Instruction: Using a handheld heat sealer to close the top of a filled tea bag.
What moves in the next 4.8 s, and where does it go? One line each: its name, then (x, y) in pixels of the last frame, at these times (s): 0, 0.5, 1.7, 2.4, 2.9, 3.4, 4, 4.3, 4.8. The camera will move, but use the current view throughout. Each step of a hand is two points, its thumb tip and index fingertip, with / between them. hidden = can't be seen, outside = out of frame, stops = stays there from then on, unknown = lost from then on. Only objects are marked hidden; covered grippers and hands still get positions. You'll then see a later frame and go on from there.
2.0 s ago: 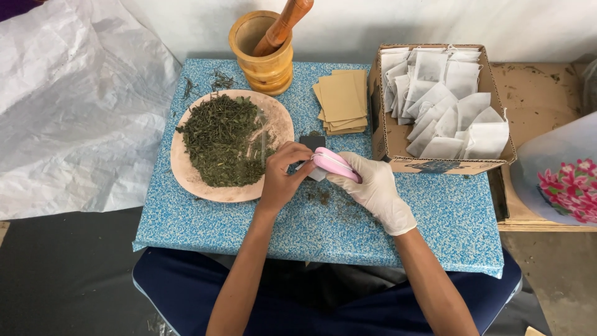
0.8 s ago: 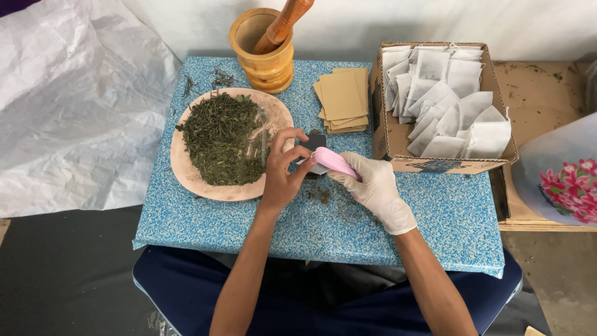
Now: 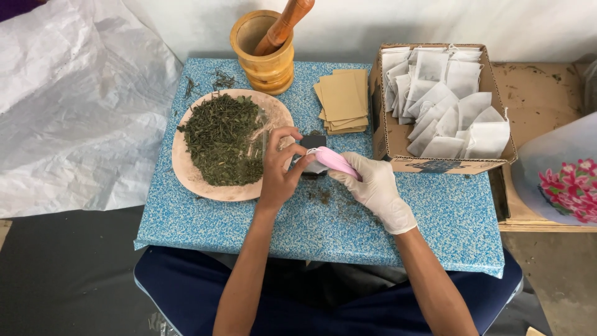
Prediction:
white filled tea bag: (316, 163) (312, 158) (301, 152) (318, 165) (316, 167) (314, 171) (322, 166) (321, 162) (315, 157)
left hand: (314, 151)/(305, 162) (308, 148)/(299, 159) (291, 141)/(292, 152) (315, 151)/(315, 157) (311, 153)/(313, 156) (311, 157)/(315, 158) (315, 153)/(316, 159) (314, 156)/(316, 160) (313, 142)/(317, 152)
right hand: (331, 172)/(335, 162) (333, 173)/(339, 164) (330, 173)/(342, 155) (324, 180)/(338, 155) (321, 178)/(334, 150) (320, 178)/(333, 148) (314, 181)/(329, 154) (311, 179)/(323, 151) (324, 167)/(329, 144)

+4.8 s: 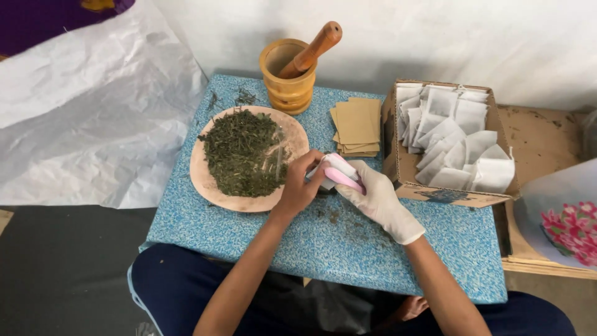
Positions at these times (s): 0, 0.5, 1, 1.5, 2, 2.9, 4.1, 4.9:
left hand: (329, 162)/(331, 171) (331, 160)/(334, 170) (332, 158)/(338, 165) (333, 159)/(339, 166) (332, 161)/(337, 165) (330, 163)/(335, 160) (331, 161)/(327, 168) (329, 160)/(323, 166)

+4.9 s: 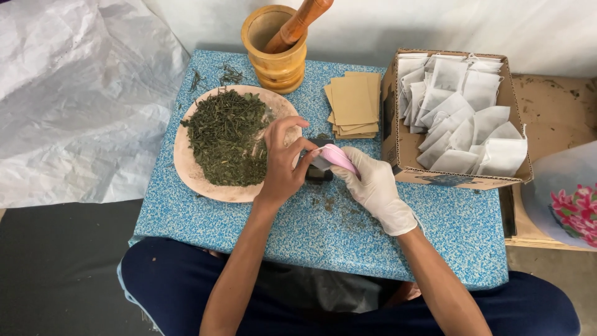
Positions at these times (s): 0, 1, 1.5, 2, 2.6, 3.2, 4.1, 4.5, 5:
white filled tea bag: (320, 160) (317, 156) (316, 154) (313, 151) (309, 150) (309, 150) (305, 150) (319, 158) (319, 164)
left hand: (320, 148)/(314, 154) (313, 143)/(308, 150) (309, 141)/(304, 148) (304, 139)/(300, 147) (298, 137)/(295, 146) (297, 137)/(295, 145) (289, 141)/(291, 144) (310, 146)/(312, 152) (319, 153)/(320, 152)
right hand: (330, 167)/(336, 155) (329, 168)/(338, 154) (331, 169)/(339, 153) (331, 169)/(339, 155) (331, 169)/(338, 155) (332, 169)/(338, 156) (321, 173)/(334, 140) (323, 170)/(333, 143) (327, 170)/(335, 153)

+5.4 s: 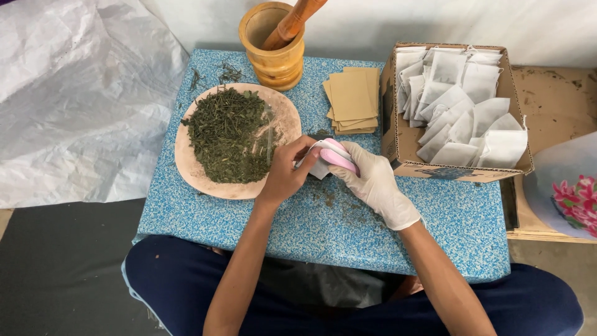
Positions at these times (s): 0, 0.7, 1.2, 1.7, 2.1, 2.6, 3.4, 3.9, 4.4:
left hand: (321, 147)/(324, 157) (322, 147)/(327, 149) (319, 148)/(328, 143) (322, 150)/(325, 145) (324, 151)/(324, 146) (327, 154)/(327, 153) (326, 151)/(318, 158) (325, 150)/(315, 156) (321, 148)/(311, 155)

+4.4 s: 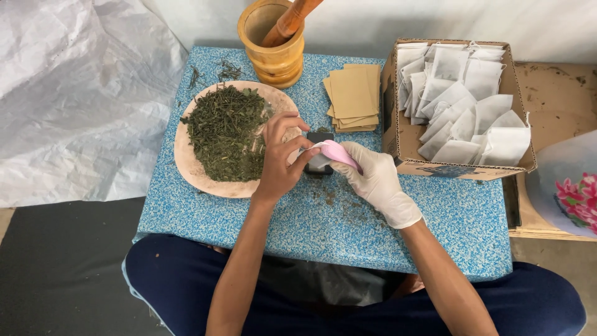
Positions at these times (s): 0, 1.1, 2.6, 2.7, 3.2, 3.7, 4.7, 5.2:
white filled tea bag: (318, 157) (314, 152) (306, 147) (306, 147) (306, 147) (293, 139) (318, 165) (318, 168)
left hand: (321, 146)/(311, 154) (314, 143)/(303, 150) (300, 136)/(291, 146) (300, 136)/(291, 146) (300, 136)/(291, 147) (284, 133)/(286, 144) (318, 146)/(319, 154) (320, 147)/(320, 158)

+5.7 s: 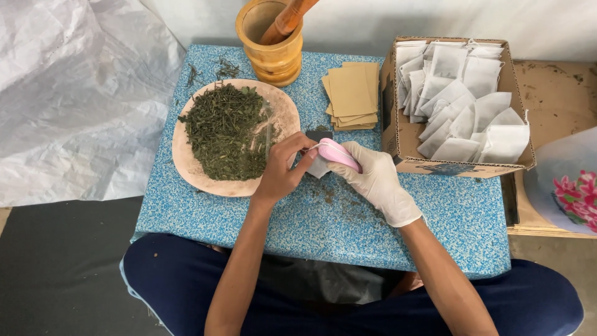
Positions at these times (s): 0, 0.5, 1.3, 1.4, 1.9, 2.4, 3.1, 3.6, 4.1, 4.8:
white filled tea bag: (318, 165) (318, 164) (317, 161) (317, 160) (317, 159) (316, 157) (313, 151) (304, 144) (285, 126) (307, 141)
left hand: (317, 145)/(321, 155) (319, 149)/(322, 155) (317, 146)/(312, 153) (317, 146)/(312, 154) (317, 145)/(309, 154) (315, 144)/(308, 152) (307, 139)/(301, 147) (293, 132)/(289, 142) (271, 123)/(275, 135) (295, 131)/(286, 118)
right hand: (329, 165)/(338, 153) (327, 165)/(336, 155) (329, 162)/(338, 155) (328, 161)/(337, 155) (328, 162)/(338, 154) (329, 161)/(337, 154) (329, 163)/(339, 157) (328, 163)/(337, 158) (329, 162)/(335, 146) (329, 169)/(339, 138)

